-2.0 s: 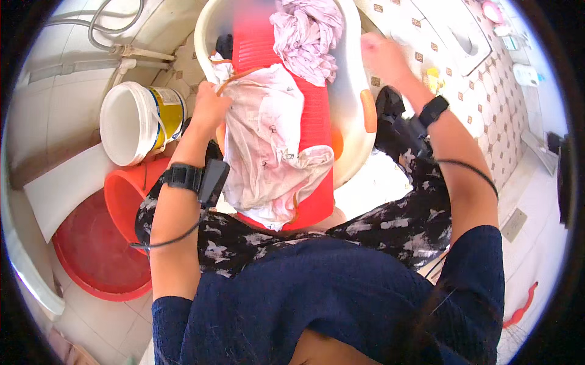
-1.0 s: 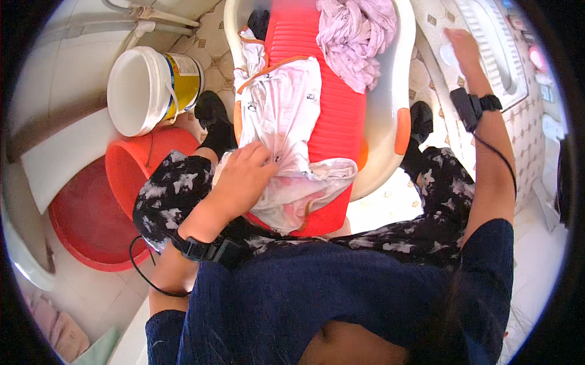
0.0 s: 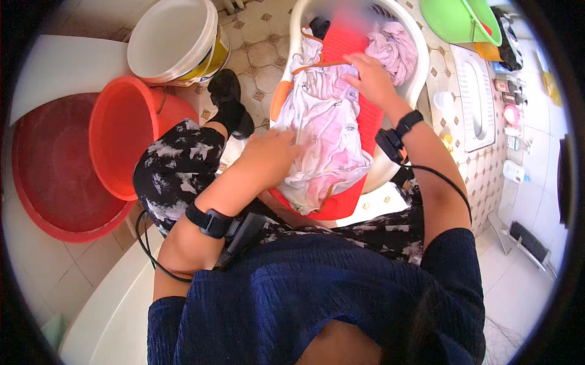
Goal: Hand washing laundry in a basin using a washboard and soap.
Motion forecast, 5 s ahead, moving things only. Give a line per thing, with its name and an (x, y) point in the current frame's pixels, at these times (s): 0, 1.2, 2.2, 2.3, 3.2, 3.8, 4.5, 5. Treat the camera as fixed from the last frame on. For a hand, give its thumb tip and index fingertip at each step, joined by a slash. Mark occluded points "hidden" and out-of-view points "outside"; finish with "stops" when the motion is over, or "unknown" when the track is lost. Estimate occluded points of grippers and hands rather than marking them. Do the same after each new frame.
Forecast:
white garment with orange trim: (322, 132) (323, 136) (366, 102) (385, 95) (380, 66) (387, 82) (382, 83) (377, 87)
left hand: (282, 166)/(301, 147) (291, 170)/(311, 152) (359, 65)/(371, 72) (378, 68)/(386, 71) (376, 51)/(386, 58) (389, 75)/(392, 85) (382, 44)/(384, 59) (378, 53)/(388, 70)
right hand: (347, 76)/(346, 57) (343, 108)/(348, 104) (393, 127)/(392, 105) (417, 99)/(406, 85) (396, 54)/(400, 48) (402, 62)/(405, 60) (391, 55)/(394, 60) (394, 67)/(393, 71)

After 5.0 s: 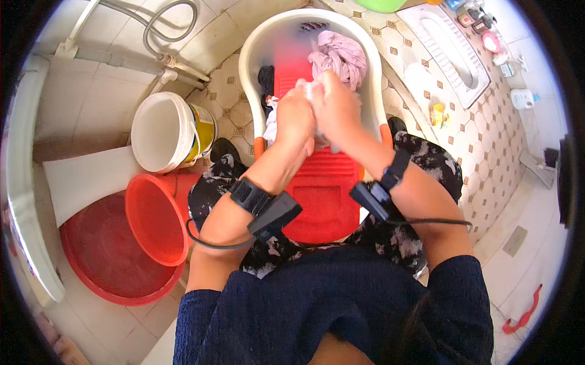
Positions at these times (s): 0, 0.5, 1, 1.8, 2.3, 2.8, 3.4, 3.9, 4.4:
white garment with orange trim: (312, 111) (326, 110) (308, 116) (318, 116) (306, 106) (333, 106) (314, 102) (313, 119) (322, 106)
left hand: (299, 82)/(317, 90) (305, 80)/(328, 90) (290, 80)/(301, 87) (288, 81)/(319, 87) (273, 88)/(275, 78) (326, 101)/(329, 100) (276, 69)/(288, 73) (292, 70)/(313, 90) (280, 76)/(294, 88)
right hand: (313, 88)/(318, 90) (341, 54)/(320, 72) (309, 94)/(312, 85) (320, 73)/(326, 74) (337, 100)/(332, 95) (349, 63)/(337, 64) (339, 65)/(332, 72) (306, 78)/(315, 87) (287, 107)/(301, 113)

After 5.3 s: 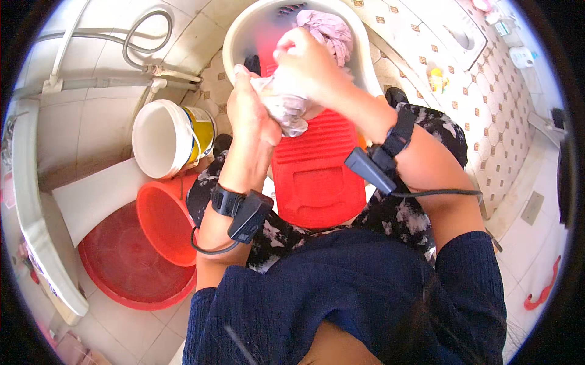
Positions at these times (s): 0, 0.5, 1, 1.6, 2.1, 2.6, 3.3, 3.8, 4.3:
white garment with orange trim: (286, 106) (279, 91) (295, 97) (262, 82) (269, 110) (291, 130) (268, 95) (262, 77) (239, 75)
left hand: (238, 69)/(260, 71) (254, 75)/(268, 82) (272, 64)/(278, 74) (218, 63)/(234, 56) (235, 60)/(252, 72) (242, 61)/(265, 65) (249, 71)/(256, 55) (181, 63)/(200, 47) (243, 62)/(267, 56)
right hand: (277, 56)/(278, 56) (262, 106)/(256, 93) (287, 39)/(287, 47) (308, 80)/(296, 69) (256, 81)/(261, 81) (261, 77)/(273, 65) (276, 84)/(269, 81) (292, 57)/(283, 59) (251, 91)/(257, 85)

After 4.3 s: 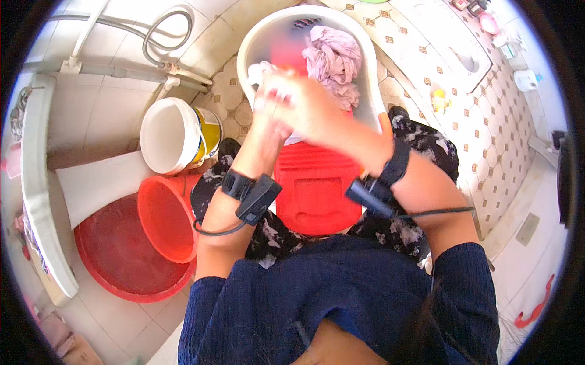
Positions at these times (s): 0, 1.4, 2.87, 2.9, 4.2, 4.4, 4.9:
white garment with orange trim: (266, 78) (290, 108) (332, 92) (332, 90) (325, 88) (316, 85) (315, 105)
left hand: (270, 67)/(292, 64) (209, 87)/(231, 80) (307, 67)/(328, 65) (307, 68)/(327, 66) (300, 66)/(325, 54) (290, 62)/(316, 48) (298, 66)/(321, 58)
right hand: (276, 93)/(281, 89) (361, 99)/(358, 96) (437, 55)/(439, 46) (434, 57)/(437, 49) (340, 105)/(340, 100) (336, 82)/(336, 78) (332, 97)/(320, 83)

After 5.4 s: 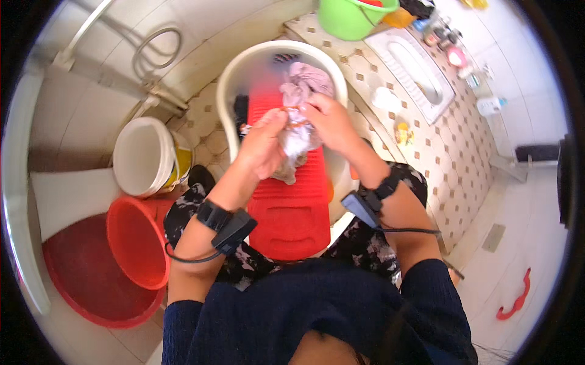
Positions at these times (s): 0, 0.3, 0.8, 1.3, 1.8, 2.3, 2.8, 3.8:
white garment with orange trim: (297, 141) (282, 122) (294, 154) (288, 148) (254, 147) (269, 160) (280, 150) (270, 151)
left hand: (283, 110)/(299, 109) (262, 97)/(274, 106) (272, 104)/(291, 110) (263, 98)/(288, 107) (266, 117)/(294, 124) (259, 117)/(277, 119) (265, 118)/(286, 118) (259, 121)/(279, 121)
right hand: (302, 106)/(301, 101) (269, 122)/(284, 131) (283, 97)/(286, 110) (279, 99)/(284, 102) (268, 126)/(269, 116) (268, 129)/(277, 124) (281, 115)/(290, 111) (278, 133)/(280, 129)

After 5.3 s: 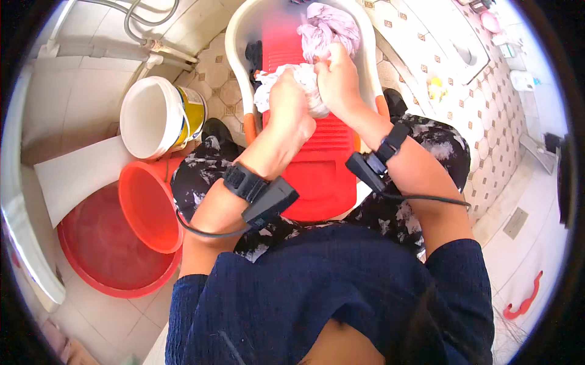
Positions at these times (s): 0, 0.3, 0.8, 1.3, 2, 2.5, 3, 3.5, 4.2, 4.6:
white garment with orange trim: (304, 89) (306, 88) (316, 77) (316, 80) (308, 72) (286, 100) (285, 84) (310, 98) (308, 101) (310, 116)
left hand: (284, 68)/(303, 63) (278, 63)/(296, 60) (294, 70)/(298, 76) (288, 52)/(302, 57) (272, 44)/(279, 46) (281, 54)/(299, 55) (279, 72)/(296, 76) (304, 100)/(305, 100) (318, 93)/(331, 92) (286, 115)/(285, 94)
right hand: (317, 62)/(318, 54) (312, 60)/(311, 60) (336, 41)/(334, 43) (323, 37)/(318, 40) (328, 44)/(319, 33) (289, 78)/(290, 68) (293, 94)/(294, 86) (340, 118)/(341, 98) (333, 96)/(331, 92) (354, 143)/(350, 137)

